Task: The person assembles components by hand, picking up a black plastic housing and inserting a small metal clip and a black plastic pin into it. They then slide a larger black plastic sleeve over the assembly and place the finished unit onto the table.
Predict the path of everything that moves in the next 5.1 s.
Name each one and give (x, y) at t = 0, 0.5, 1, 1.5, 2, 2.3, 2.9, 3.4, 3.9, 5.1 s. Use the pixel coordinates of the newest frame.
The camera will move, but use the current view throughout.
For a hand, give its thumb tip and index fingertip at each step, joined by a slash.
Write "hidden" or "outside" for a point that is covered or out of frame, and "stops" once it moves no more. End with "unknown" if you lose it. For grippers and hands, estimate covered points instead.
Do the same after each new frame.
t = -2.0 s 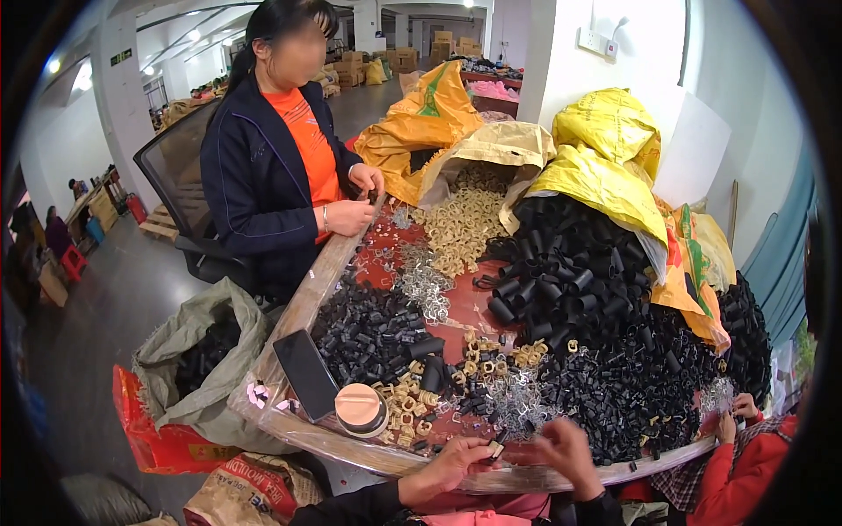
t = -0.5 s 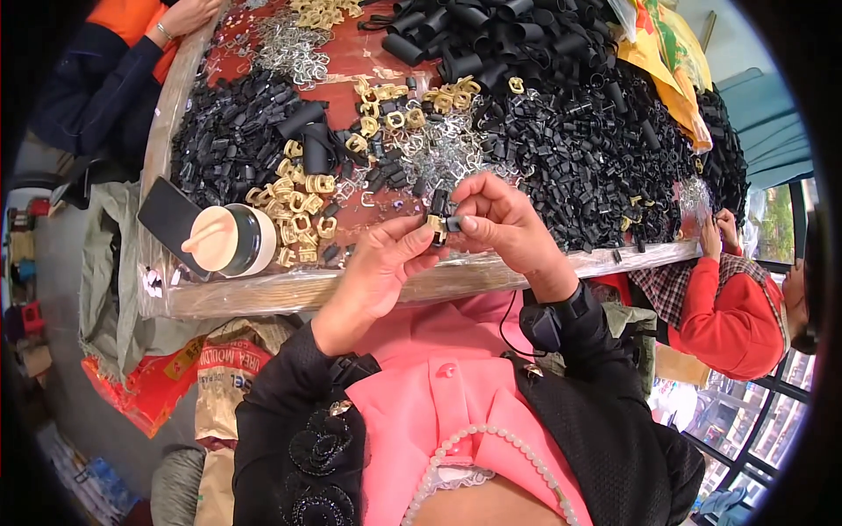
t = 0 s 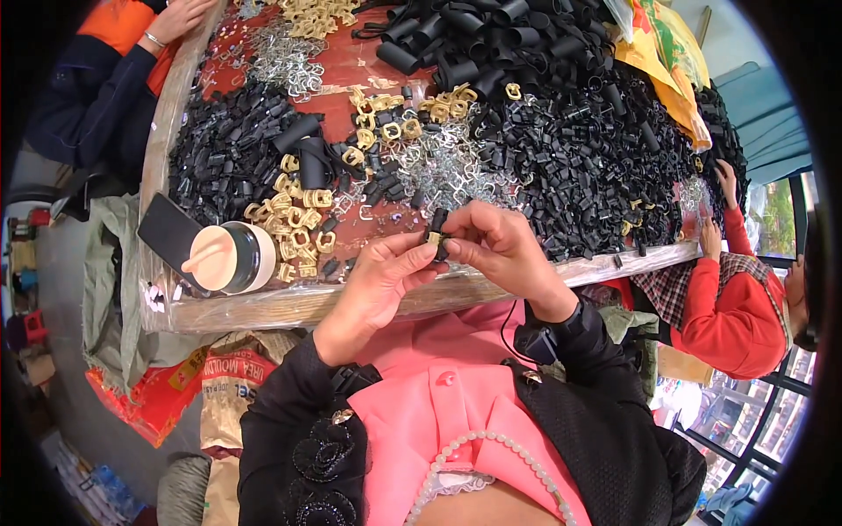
black plastic housing with gold collar: (435, 233) (440, 253) (431, 230) (423, 227) (439, 240) (437, 251) (429, 239) (444, 257) (455, 259) hidden
large black plastic sleeve: (460, 72) (460, 72) (460, 72) (481, 78) (493, 238) (482, 256) (465, 253) (478, 281) (488, 291) hidden
left hand: (427, 245)/(439, 236) (430, 251)/(446, 253) (418, 238)/(430, 236) (413, 235)/(422, 224) (437, 243)/(443, 224) (439, 253)/(444, 236) (452, 263)/(432, 205) (455, 280)/(428, 211) (458, 279)/(458, 233) (535, 217)/(534, 184)
right hand: (446, 247)/(450, 234) (447, 256)/(447, 242) (475, 82)/(471, 60) (480, 98)/(489, 72) (492, 258)/(490, 213) (475, 281)/(472, 236) (453, 285)/(458, 218) (529, 289)/(436, 227) (564, 262)/(452, 226) (583, 143)/(586, 133)

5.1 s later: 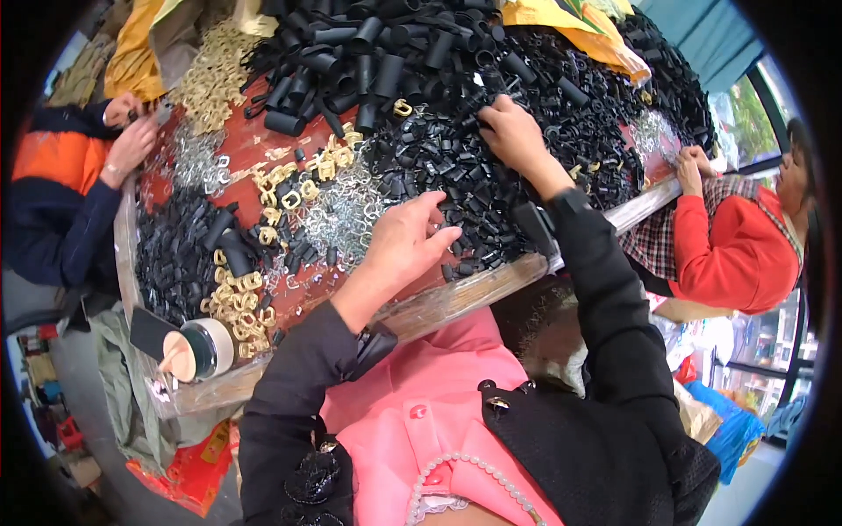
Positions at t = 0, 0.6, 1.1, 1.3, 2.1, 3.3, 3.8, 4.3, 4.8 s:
black plastic housing: hidden (338, 242) (302, 303) (306, 305) (310, 288) (355, 296) (375, 307) (374, 298) (351, 280)
left hand: (449, 230)/(440, 197) (336, 248)/(338, 229) (295, 314)/(302, 299) (305, 314)/(310, 299) (335, 281)/(336, 281) (337, 298)/(357, 279) (367, 315)/(387, 301) (367, 307)/(385, 291) (341, 292)/(358, 278)
right hand: (488, 129)/(488, 117) (366, 278)/(369, 263) (410, 257)/(412, 253) (401, 260)/(406, 257) (362, 275)/(363, 264) (375, 303)/(370, 298) (389, 322)/(386, 317) (389, 313)/(386, 307) (395, 197)/(390, 189)

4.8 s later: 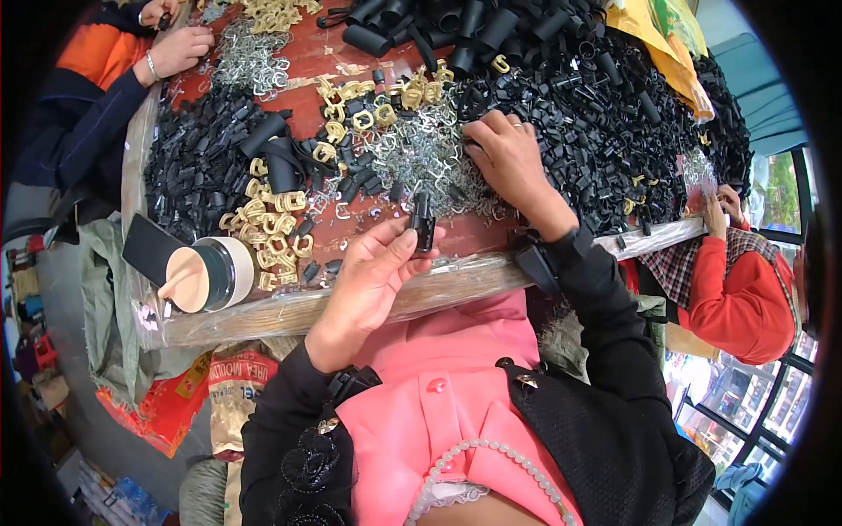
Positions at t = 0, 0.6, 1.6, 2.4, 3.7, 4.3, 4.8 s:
black plastic housing: (422, 224) (415, 222) (416, 219) (410, 221) (425, 226) (438, 235) (428, 223)
small metal clip: hidden hidden hidden (429, 221) (451, 224) (447, 243) hidden
right hand: (477, 150)/(475, 140) (469, 146)/(471, 138) (431, 224)/(428, 216) (440, 221)/(442, 226) (461, 220)/(460, 225) (459, 240)/(464, 235) (462, 249)/(456, 232)

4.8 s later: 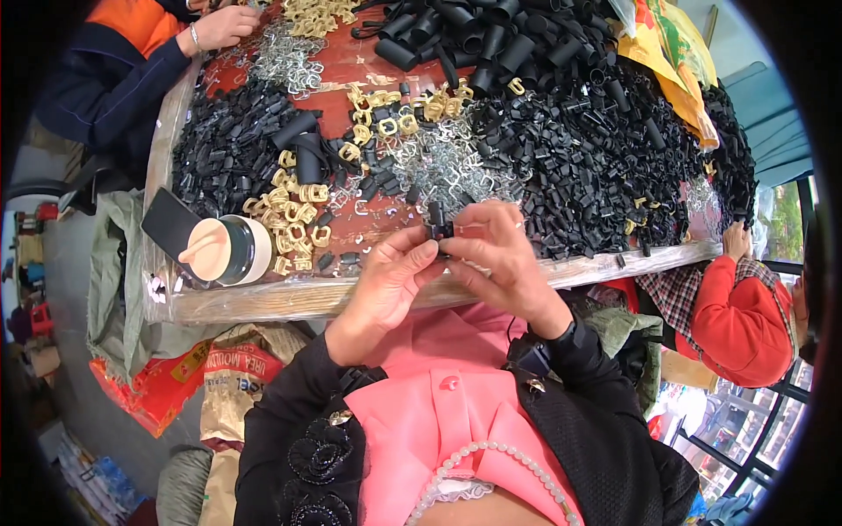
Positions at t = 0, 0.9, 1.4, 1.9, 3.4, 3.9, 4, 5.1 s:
black plastic housing: (438, 225) (370, 231) (408, 243) (430, 231) (425, 220) (440, 221) (448, 228) (428, 233)
left hand: (425, 245)/(435, 229) (375, 240)/(387, 227) (401, 260)/(413, 245) (415, 241)/(431, 231) (411, 233)/(423, 225) (424, 235)/(436, 220) (426, 235)/(437, 219) (400, 238)/(416, 221)
right hand: (468, 252)/(463, 235) (380, 265)/(372, 234) (421, 282)/(416, 255) (458, 263)/(456, 239) (491, 183)/(495, 179) (463, 219)/(459, 213) (467, 222)/(465, 216) (456, 232)/(460, 229)

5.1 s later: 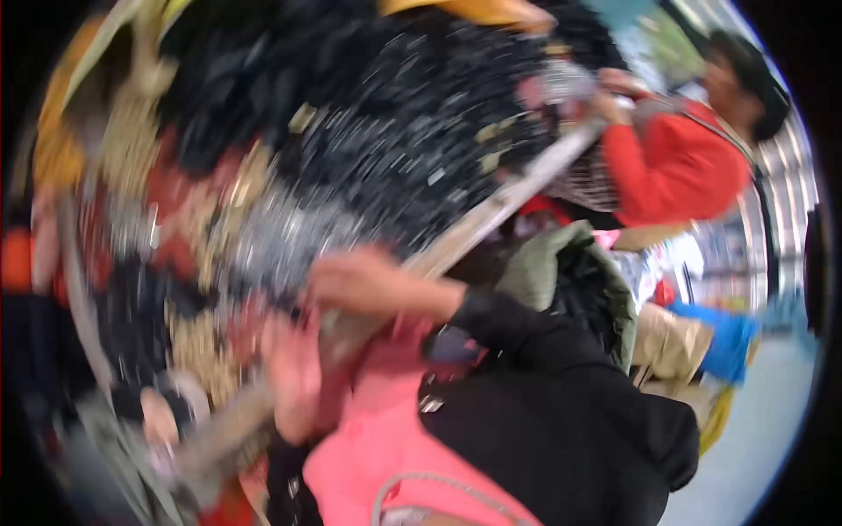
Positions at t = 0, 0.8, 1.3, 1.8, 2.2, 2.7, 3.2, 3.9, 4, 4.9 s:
black plastic housing: (292, 313) (305, 309) (317, 311) (305, 322) (276, 319) (278, 316) (286, 307) (269, 330) (266, 333) (269, 313)
gold plastic collar: hidden hidden hidden hidden (248, 199) (292, 226) (289, 306) (275, 338) (271, 340) (274, 320)
small black plastic pin: hidden hidden hidden hidden hidden hidden hidden (242, 296) (231, 288) (276, 317)
left hand: (274, 332)/(278, 310) (296, 324)/(310, 305) (310, 326)/(320, 308) (297, 339)/(303, 318) (275, 345)/(282, 324) (277, 336)/(282, 318) (282, 326)/(286, 308) (270, 345)/(275, 331) (264, 348)/(269, 335) (270, 332)/(269, 313)
right hand: (314, 296)/(319, 289) (318, 313)/(320, 306) (337, 324)/(333, 322) (318, 322)/(317, 303) (253, 196)/(249, 190) (291, 223)/(288, 222) (292, 293)/(297, 297) (263, 294)/(256, 288) (252, 285)/(247, 282) (280, 318)/(277, 307)

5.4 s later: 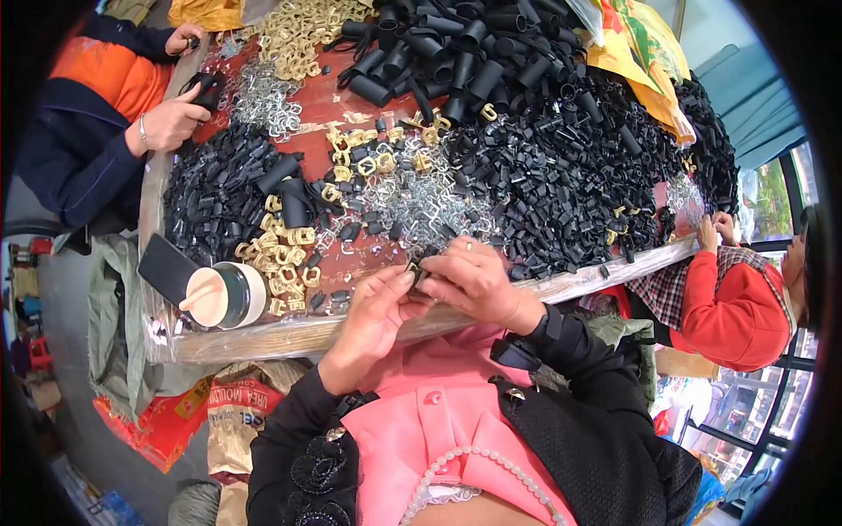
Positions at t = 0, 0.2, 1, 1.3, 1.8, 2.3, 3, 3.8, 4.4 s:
black plastic housing: (420, 270) (410, 263) (408, 257) (412, 284) (413, 291) (409, 293) (410, 281) (422, 278) hidden
gold plastic collar: (413, 274) (403, 271) (394, 261) (401, 283) (414, 289) hidden hidden hidden hidden
large black plastic sleeve: hidden hidden (463, 240) (467, 275) (451, 292) (441, 298) (436, 297) (439, 303) (477, 315)
left hand: (404, 275)/(419, 270) (389, 274)/(407, 267) (380, 259)/(391, 243) (396, 281)/(403, 266) (414, 291)/(420, 276) (417, 295)/(420, 272) (422, 301)/(422, 261) (415, 292)/(417, 255) (452, 301)/(452, 270)
right hand: (425, 282)/(429, 269) (489, 157)/(485, 145) (457, 263)/(449, 215) (457, 303)/(446, 255) (445, 312)/(433, 270) (423, 312)/(420, 258) (436, 335)/(414, 248) (449, 316)/(422, 252) (485, 318)/(464, 281)

